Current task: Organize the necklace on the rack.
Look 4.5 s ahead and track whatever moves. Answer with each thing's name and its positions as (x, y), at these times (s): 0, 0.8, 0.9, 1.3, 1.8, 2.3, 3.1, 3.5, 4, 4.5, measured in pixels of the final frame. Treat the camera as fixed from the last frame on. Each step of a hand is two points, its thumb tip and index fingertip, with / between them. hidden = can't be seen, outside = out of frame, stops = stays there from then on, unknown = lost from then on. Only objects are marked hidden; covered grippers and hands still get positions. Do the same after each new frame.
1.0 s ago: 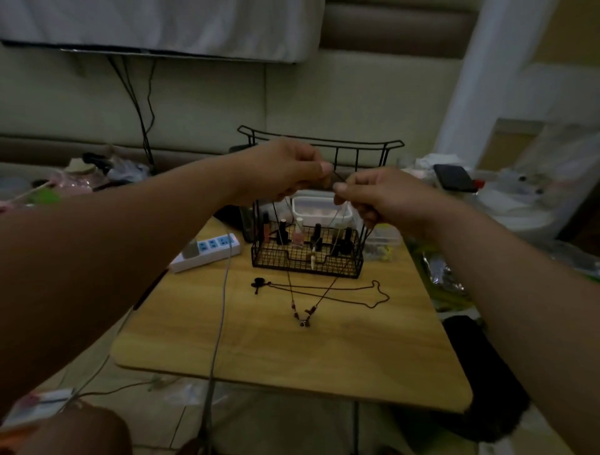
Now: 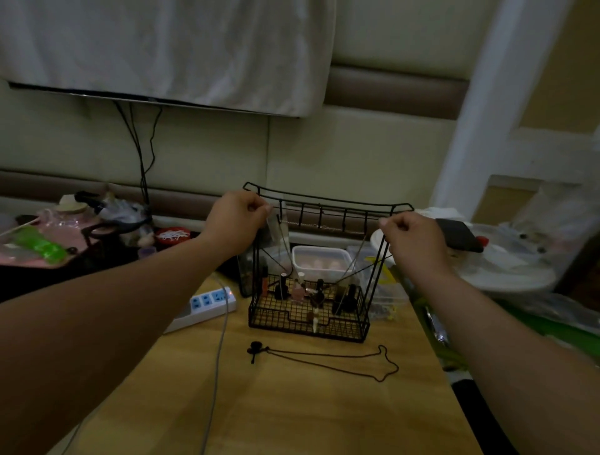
thin cord necklace with beads and silver pendant: (319, 258) (312, 280) (313, 278) (315, 277) stops
black cord necklace with dark pendant: (323, 361) (323, 361) (323, 361) (323, 361) (323, 361) (323, 361) (358, 388) (343, 355) (334, 333) (330, 283)
left hand: (268, 204)/(269, 211) (265, 248)/(265, 252) (268, 252)/(265, 262) (274, 243)/(279, 252) (276, 260)/(281, 266) (272, 294)/(270, 295) (367, 369)/(363, 375) (318, 285)/(320, 298) (320, 237)/(320, 258) (277, 214)/(274, 225)
right hand: (383, 216)/(380, 226) (369, 255)/(365, 263) (364, 261)/(358, 271) (371, 255)/(358, 258) (362, 267)/(356, 268) (375, 309)/(366, 308) (366, 356)/(365, 370) (377, 301)/(371, 310) (366, 247)/(373, 261) (391, 229)/(396, 241)

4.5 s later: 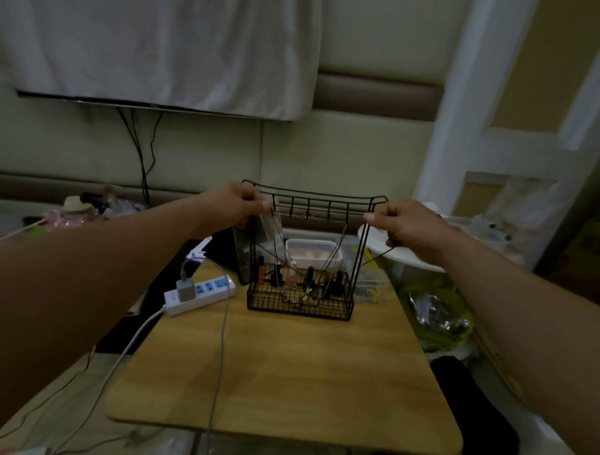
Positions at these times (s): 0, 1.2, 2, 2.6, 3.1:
black cord necklace with dark pendant: (316, 261) (304, 269) stops
left hand: (271, 204)/(268, 213) (261, 223)/(263, 228) (259, 236)/(265, 242) (267, 261)/(270, 266) (270, 282)/(274, 281)
right hand: (366, 215)/(371, 225) (354, 238)/(348, 244) (356, 247)/(345, 250) (346, 269)/(340, 272) (345, 286)/(340, 289)

